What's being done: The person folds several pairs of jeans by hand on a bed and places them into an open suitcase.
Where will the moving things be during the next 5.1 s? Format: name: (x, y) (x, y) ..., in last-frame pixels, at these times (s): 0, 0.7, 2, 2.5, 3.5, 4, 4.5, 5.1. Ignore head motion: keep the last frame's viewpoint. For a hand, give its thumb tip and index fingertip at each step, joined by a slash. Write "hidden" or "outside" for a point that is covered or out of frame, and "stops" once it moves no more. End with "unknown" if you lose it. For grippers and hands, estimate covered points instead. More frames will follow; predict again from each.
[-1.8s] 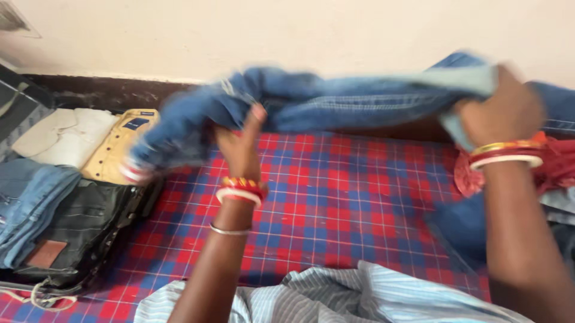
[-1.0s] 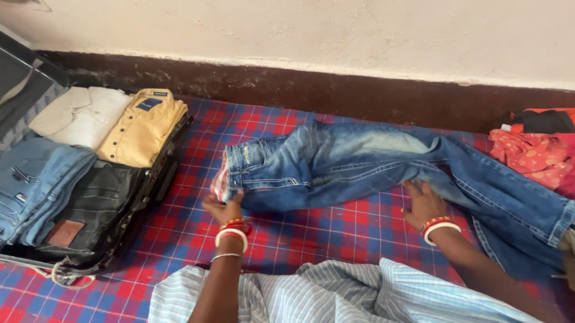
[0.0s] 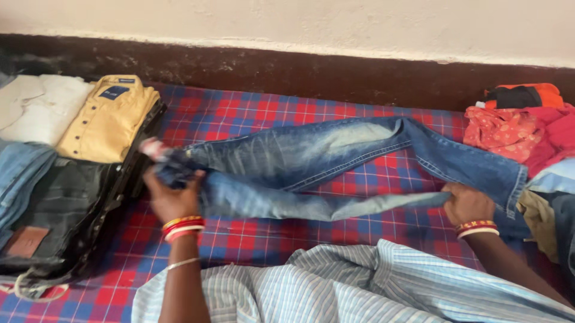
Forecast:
faded dark blue jeans: (346, 166) (343, 159) (323, 147) (333, 142) (350, 137) (352, 153) (345, 160) (343, 163)
left hand: (198, 173)/(157, 164) (230, 156)/(186, 142) (211, 107)/(188, 96) (327, 152)/(331, 131) (334, 156)/(332, 149) (337, 156)/(335, 142) (358, 225)/(359, 189) (350, 204)/(351, 180)
right hand: (448, 198)/(441, 190) (434, 174)/(435, 157) (456, 190)/(453, 161) (439, 140)/(447, 131) (491, 164)/(499, 150) (469, 196)/(456, 183) (487, 182)/(493, 167) (416, 201)/(426, 181)

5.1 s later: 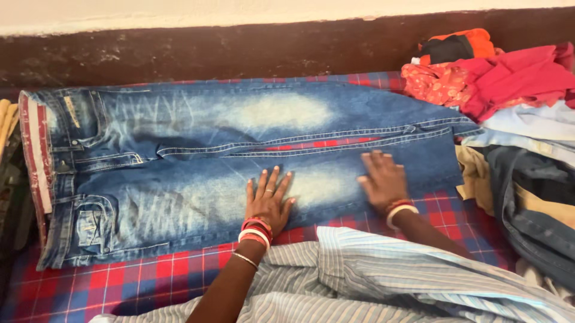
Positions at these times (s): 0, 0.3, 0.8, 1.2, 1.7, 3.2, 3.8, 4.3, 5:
faded dark blue jeans: (261, 157) (261, 157) (261, 157) (261, 157) (267, 152) (267, 193) (265, 198) (265, 199) (266, 204)
left hand: (292, 199)/(289, 172) (295, 201)/(291, 173) (183, 208)/(152, 186) (157, 209)/(114, 197) (72, 225)/(52, 243) (110, 249)/(109, 258) (144, 203)/(86, 193) (133, 193)/(90, 193) (96, 204)/(62, 215)
right hand: (361, 180)/(367, 156) (379, 171)/(394, 150) (333, 195)/(336, 168) (344, 193)/(357, 170) (395, 176)/(436, 163) (404, 177)/(391, 159) (299, 180)/(299, 161) (300, 176)/(300, 157) (270, 161)/(277, 158)

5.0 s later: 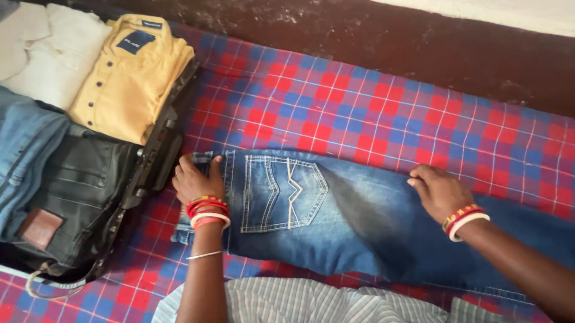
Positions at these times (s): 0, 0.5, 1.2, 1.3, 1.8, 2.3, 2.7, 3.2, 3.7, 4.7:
faded dark blue jeans: (382, 223) (378, 221) (385, 223) (385, 223) (385, 223) (385, 223) (399, 217) (385, 213) (394, 210) (397, 207)
left hand: (220, 157)/(191, 158) (228, 155)/(190, 158) (378, 235)/(374, 184) (377, 239)/(375, 187) (388, 235)/(380, 183) (554, 253)/(545, 206) (555, 251)/(551, 205) (550, 249)/(545, 204) (555, 250)/(548, 205) (557, 254)/(547, 213)
right hand: (409, 178)/(415, 176) (409, 188)/(422, 178) (392, 224)/(388, 194) (397, 229)/(393, 196) (511, 234)/(520, 201) outside outside outside outside outside

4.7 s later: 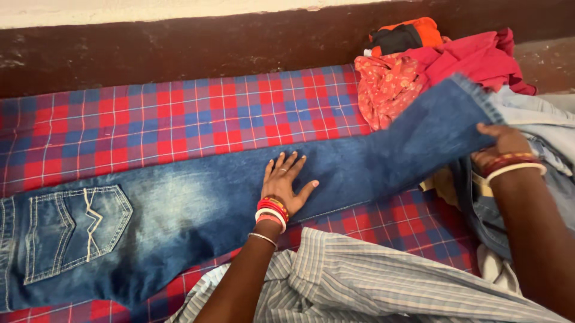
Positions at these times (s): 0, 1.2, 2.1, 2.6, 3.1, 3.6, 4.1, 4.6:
faded dark blue jeans: (225, 199) (169, 208) (169, 213) (176, 209) (133, 228) (123, 228) (122, 224) (139, 216)
left hand: (316, 182)/(303, 155) (279, 190)/(247, 160) (276, 204)/(256, 196) (271, 204)/(256, 190) (202, 194)/(216, 191) (185, 214)/(184, 194) (177, 222)/(152, 190) (173, 227)/(151, 196)
right hand: (484, 124)/(486, 124) (292, 176)/(295, 146) (296, 177)/(295, 151) (341, 172)/(358, 159) (261, 178)/(260, 162) (192, 229)/(191, 200) (227, 206)/(222, 173) (251, 203)/(262, 190)

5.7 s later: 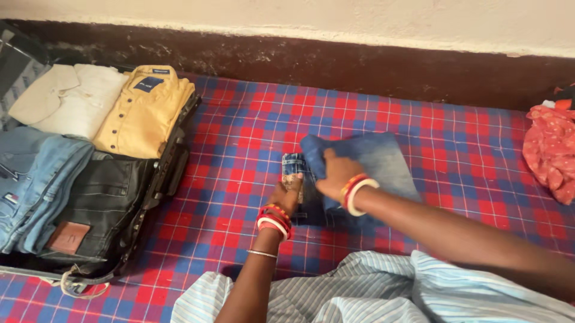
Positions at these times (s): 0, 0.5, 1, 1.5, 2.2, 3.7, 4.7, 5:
faded dark blue jeans: (355, 179) (353, 178) (357, 167) (356, 178) (357, 197) (101, 170) (106, 177) (106, 177)
left hand: (302, 179)/(281, 186) (331, 182)/(315, 162) (368, 220)/(377, 203) (346, 207)/(306, 185) (309, 200)/(317, 203) (82, 217)/(29, 189) (102, 244)/(57, 192) (104, 246)/(62, 191)
right hand: (323, 179)/(331, 156) (368, 145)/(349, 156) (400, 177)/(388, 178) (383, 208)/(381, 199) (397, 184)/(388, 190) (93, 214)/(112, 178) (70, 208)/(46, 147) (75, 209)/(54, 149)

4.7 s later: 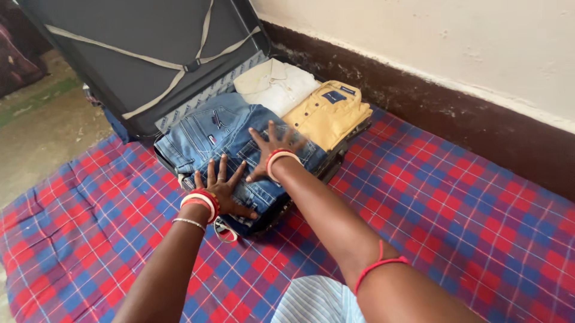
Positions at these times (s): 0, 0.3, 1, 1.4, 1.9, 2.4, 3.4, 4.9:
left hand: (255, 221)/(243, 164) (256, 224)/(247, 165) (255, 216)/(246, 164) (261, 220)/(250, 170) (545, 218)/(545, 160) outside outside (488, 289)/(518, 251)
right hand: (250, 182)/(256, 131) (251, 185)/(258, 133) (263, 214)/(270, 170) (407, 289)/(375, 225) outside outside outside outside

